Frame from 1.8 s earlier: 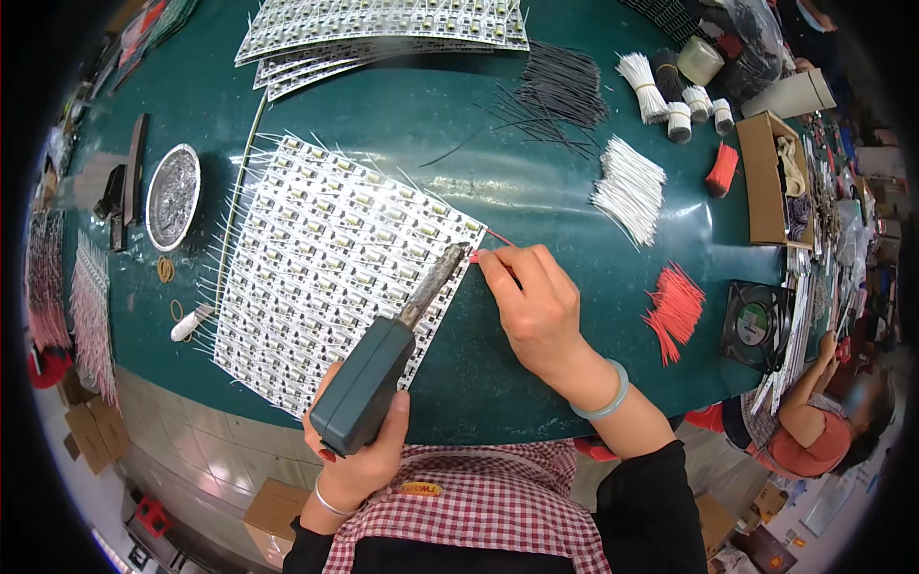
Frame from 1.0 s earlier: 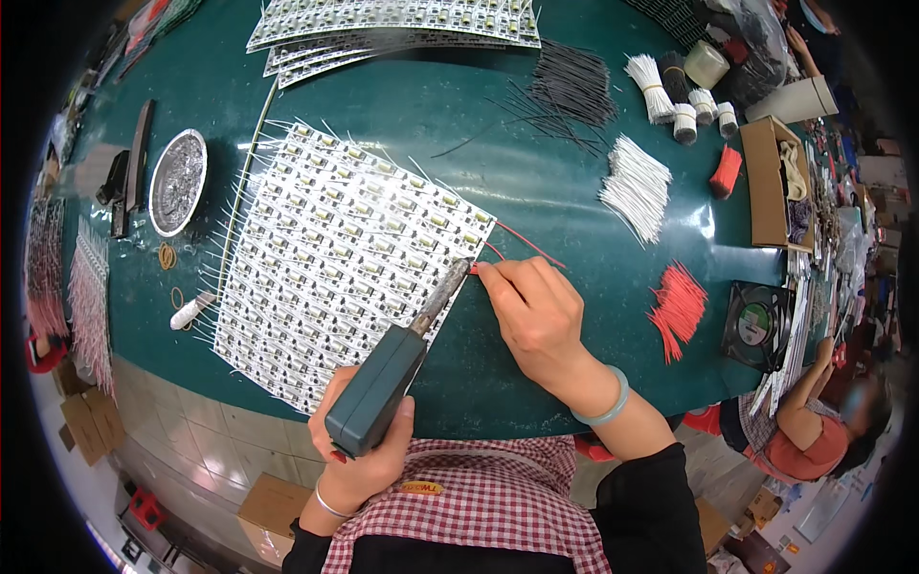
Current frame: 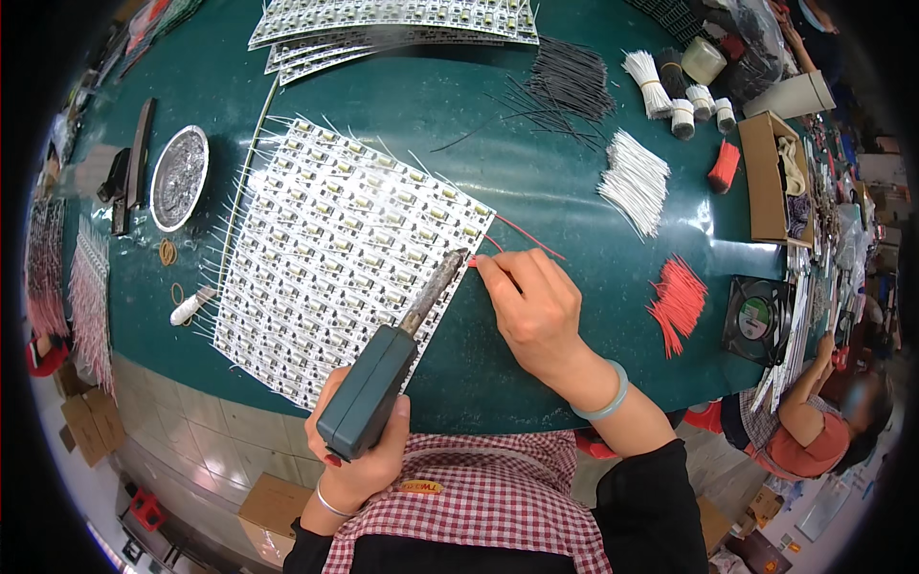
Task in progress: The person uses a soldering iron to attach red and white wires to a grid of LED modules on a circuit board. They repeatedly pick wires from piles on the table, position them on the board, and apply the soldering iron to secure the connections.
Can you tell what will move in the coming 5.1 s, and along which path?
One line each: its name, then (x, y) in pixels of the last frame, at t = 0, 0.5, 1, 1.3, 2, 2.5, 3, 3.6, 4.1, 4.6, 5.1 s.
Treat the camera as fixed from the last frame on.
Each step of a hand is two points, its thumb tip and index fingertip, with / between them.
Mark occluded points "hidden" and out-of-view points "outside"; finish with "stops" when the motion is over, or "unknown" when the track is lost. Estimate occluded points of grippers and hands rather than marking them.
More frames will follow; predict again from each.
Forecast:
dark green soldering gun: (376, 376) (370, 388) (382, 387) (372, 394) (369, 405) (378, 403) (368, 410) (366, 420) (370, 419) (363, 422) (360, 431)
small bunch of red wires: (474, 263) (463, 283) (463, 281) (464, 281) (458, 300) (454, 297) (456, 298) (448, 317) (444, 316) (444, 316) (444, 333)
left hand: (397, 405)/(385, 382) (390, 417)/(379, 393) (395, 415)/(387, 397) (392, 419)/(382, 400) (388, 429)/(375, 408) (391, 428)/(381, 408) (384, 434)/(376, 415) (381, 441)/(371, 422) (384, 439)/(375, 422) (379, 443)/(370, 427) (379, 448)/(367, 430)
right hand: (494, 278)/(487, 261) (484, 297)/(475, 281) (484, 295)/(477, 280) (483, 296)/(477, 279) (478, 314)/(469, 303) (476, 316)/(468, 300) (477, 315)/(468, 300) (468, 332)/(459, 320) (467, 332)/(458, 319) (467, 332)/(457, 318) (465, 344)/(457, 335)

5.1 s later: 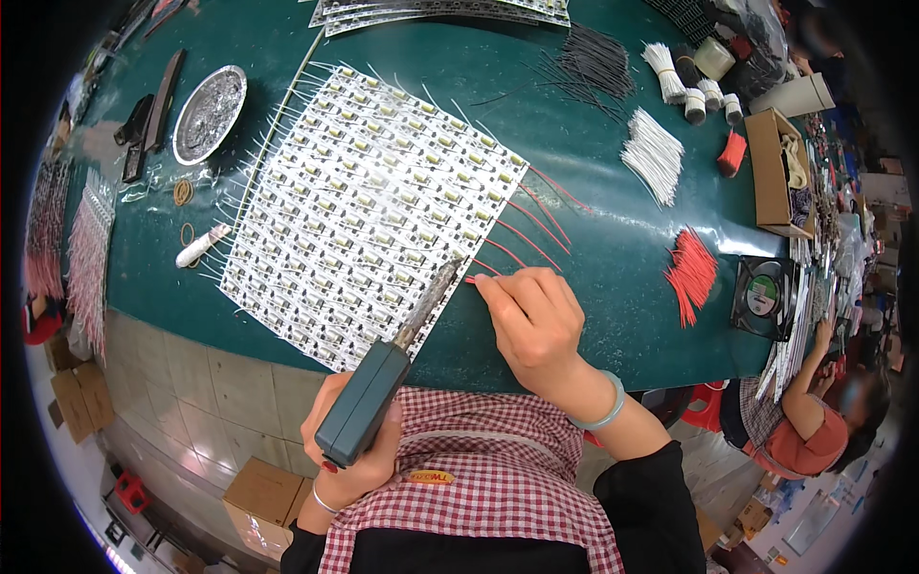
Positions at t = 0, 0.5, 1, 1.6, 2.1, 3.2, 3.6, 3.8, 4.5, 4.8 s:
dark green soldering gun: (373, 386) (377, 389) (376, 391) (377, 391) (310, 387) (320, 393) (359, 401) stops
small bunch of red wires: (472, 280) (463, 284) (463, 283) (463, 282) (464, 282) (457, 300) stops
left hand: (392, 407)/(382, 385) (391, 411)/(381, 390) (390, 413)/(382, 396) (390, 415)/(382, 394) (339, 406)/(319, 385) (357, 430)/(328, 388) (379, 427)/(369, 407) stops
right hand: (492, 295)/(487, 280) (483, 302)/(476, 285) (482, 303)/(476, 285) (487, 300)/(477, 285) (485, 300)/(477, 286) (478, 318)/(469, 306) stops

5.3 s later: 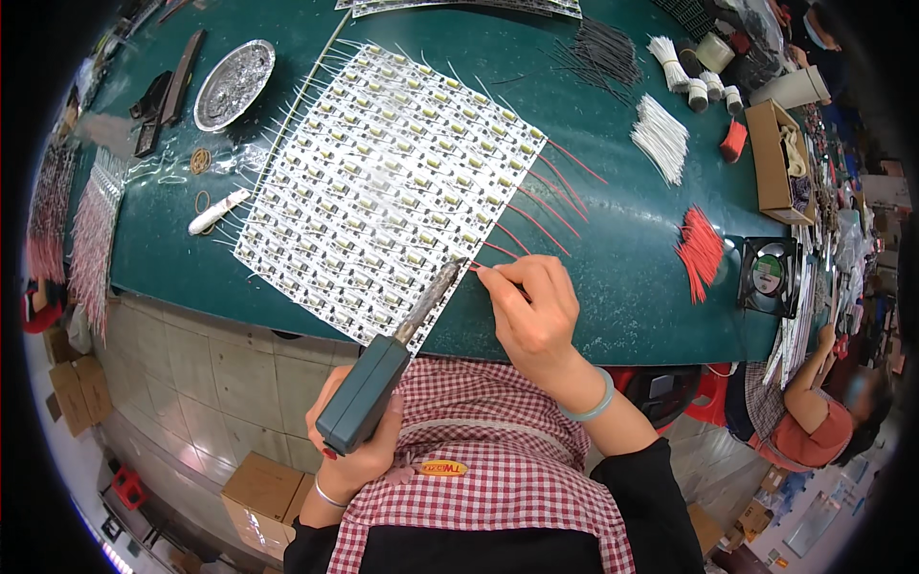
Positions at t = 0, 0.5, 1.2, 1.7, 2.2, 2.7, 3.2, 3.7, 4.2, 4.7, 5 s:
dark green soldering gun: (372, 379) (370, 391) (366, 396) (360, 404) (363, 410) (369, 408) (351, 412) (337, 392) (339, 403) (339, 405) (327, 414)
small bunch of red wires: (475, 267) (465, 285) (463, 284) (465, 287) (456, 301) (455, 301) (456, 300) hidden hidden hidden hidden
small bunch of red wires: hidden hidden hidden hidden hidden hidden hidden (693, 252) (693, 249) (637, 236) (608, 229)
left hand: (391, 404)/(383, 385) (386, 415)/(379, 397) (384, 418)/(378, 405) (383, 424)/(374, 405) (382, 431)/(373, 413) (385, 429)/(377, 416) (377, 431)/(362, 412) (359, 411)/(343, 388) (367, 419)/(351, 394) (367, 420)/(351, 394) (363, 431)/(341, 405)
right hand: (491, 285)/(487, 272) (480, 301)/(475, 288) (481, 301)/(474, 288) (482, 304)/(477, 293) (471, 315)/(467, 303) (472, 317)/(468, 304) (476, 321)/(472, 308) (688, 265)/(694, 259) (693, 256)/(698, 257) (649, 253)/(650, 247) (618, 246)/(619, 239)

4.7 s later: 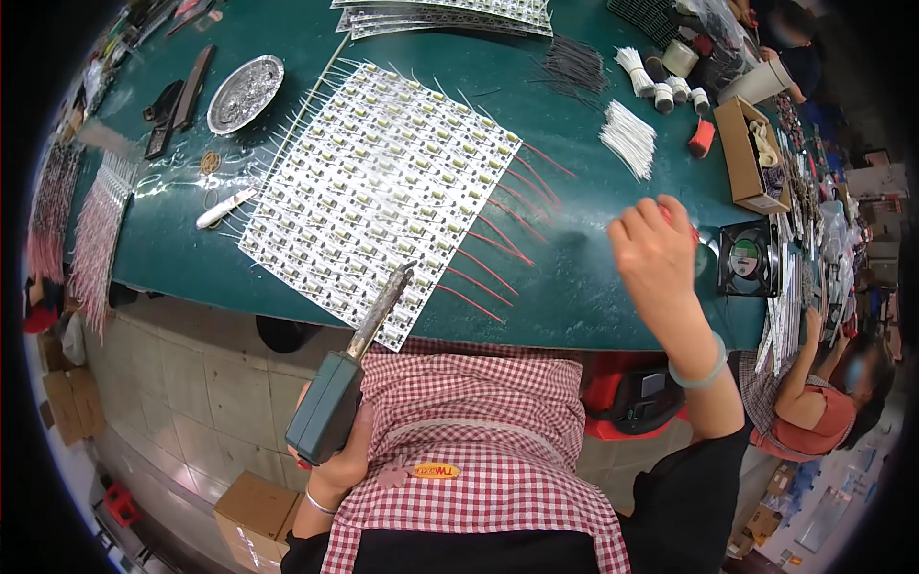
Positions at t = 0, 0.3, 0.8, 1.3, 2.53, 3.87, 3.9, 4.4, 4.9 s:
dark green soldering gun: (332, 395) (320, 404) (338, 405) (356, 404) (344, 417) (350, 420) (348, 420) (353, 420) (340, 415)
small bunch of red wires: (610, 225) (583, 222) (430, 310) (428, 306) (426, 319) (427, 318) (433, 316) (560, 259) (464, 309)
left hand: (359, 411)/(343, 384) (354, 421)/(334, 394) (367, 427)/(351, 402) (373, 424)/(363, 405) (363, 430)/(352, 411) (365, 435)/(356, 417) stops
right hand: (623, 240)/(623, 235) (594, 238)/(594, 230) (453, 331)/(440, 309) (452, 328)/(437, 304) (446, 338)/(434, 316) (447, 327)/(439, 317) (453, 323)/(446, 313) (580, 274)/(577, 271) (495, 315)/(480, 302)

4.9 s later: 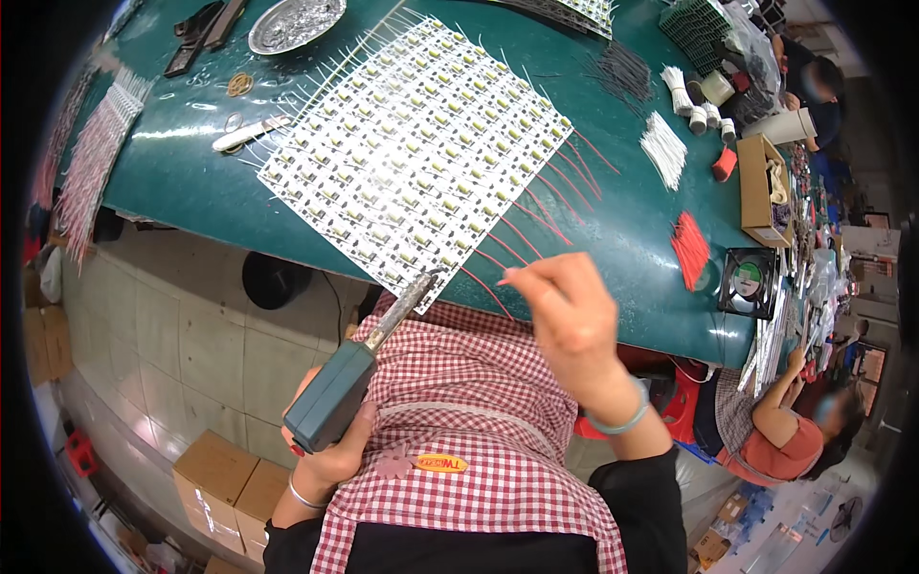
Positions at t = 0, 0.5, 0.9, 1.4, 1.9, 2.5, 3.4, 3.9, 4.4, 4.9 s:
dark green soldering gun: (340, 383) (357, 386) (359, 385) (351, 389) (343, 401) (345, 401) (334, 405) (339, 303) (365, 299) (367, 210)
small bunch of red wires: (504, 280) (450, 288) (447, 288) (447, 288) (446, 298) (435, 303) (438, 303) (558, 270) (681, 250) hidden
left hand: (367, 411)/(355, 383) (370, 406)/(363, 385) (370, 405)/(366, 386) (363, 408)/(356, 389) (359, 417)/(351, 397) (360, 420)/(351, 403) (353, 428)/(345, 410) (377, 348)/(354, 297) (400, 343)/(374, 294) (422, 264)/(369, 208)
right hand: (533, 292)/(524, 274) (472, 308)/(464, 286) (468, 312)/(460, 287) (469, 308)/(459, 286) (464, 314)/(458, 297) (456, 316)/(447, 306) (455, 317)/(450, 307) (578, 279)/(582, 274) (687, 254)/(691, 250) (657, 155)/(659, 150)

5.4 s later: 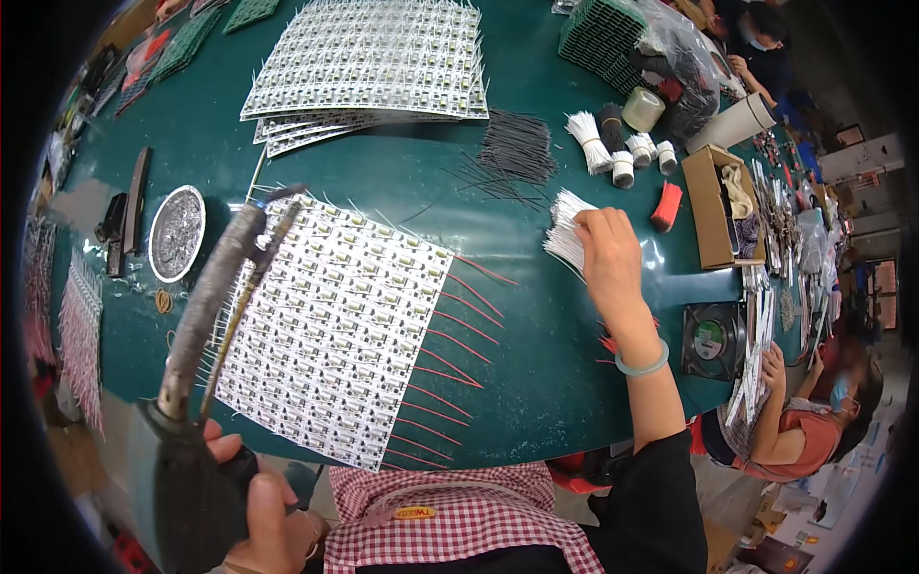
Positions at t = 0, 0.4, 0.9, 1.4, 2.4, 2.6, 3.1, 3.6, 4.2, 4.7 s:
dark green soldering gun: (184, 459) (293, 374) (326, 357) (383, 351) (397, 351) (386, 355) (375, 366) (379, 374) (387, 372) (370, 384)
small bunch of white wires: (574, 227) (539, 238) (488, 248) (456, 269) (455, 267) (454, 267) (458, 266) (448, 283) stops
left hand: (253, 472)/(198, 419) (347, 417)/(300, 370) (373, 396)/(333, 347) (404, 382)/(387, 360) (406, 378)/(400, 365) (402, 383)/(395, 369) (394, 393)/(380, 370) (395, 402)/(383, 379) (397, 400)/(388, 384) (390, 410)/(376, 389)
right hand: (585, 233)/(582, 222) (560, 249)/(553, 237) (507, 266)/(499, 250) (479, 283)/(469, 261) (477, 284)/(468, 259) (478, 285)/(468, 260) (477, 286)/(469, 261) (471, 301)/(461, 279) stops

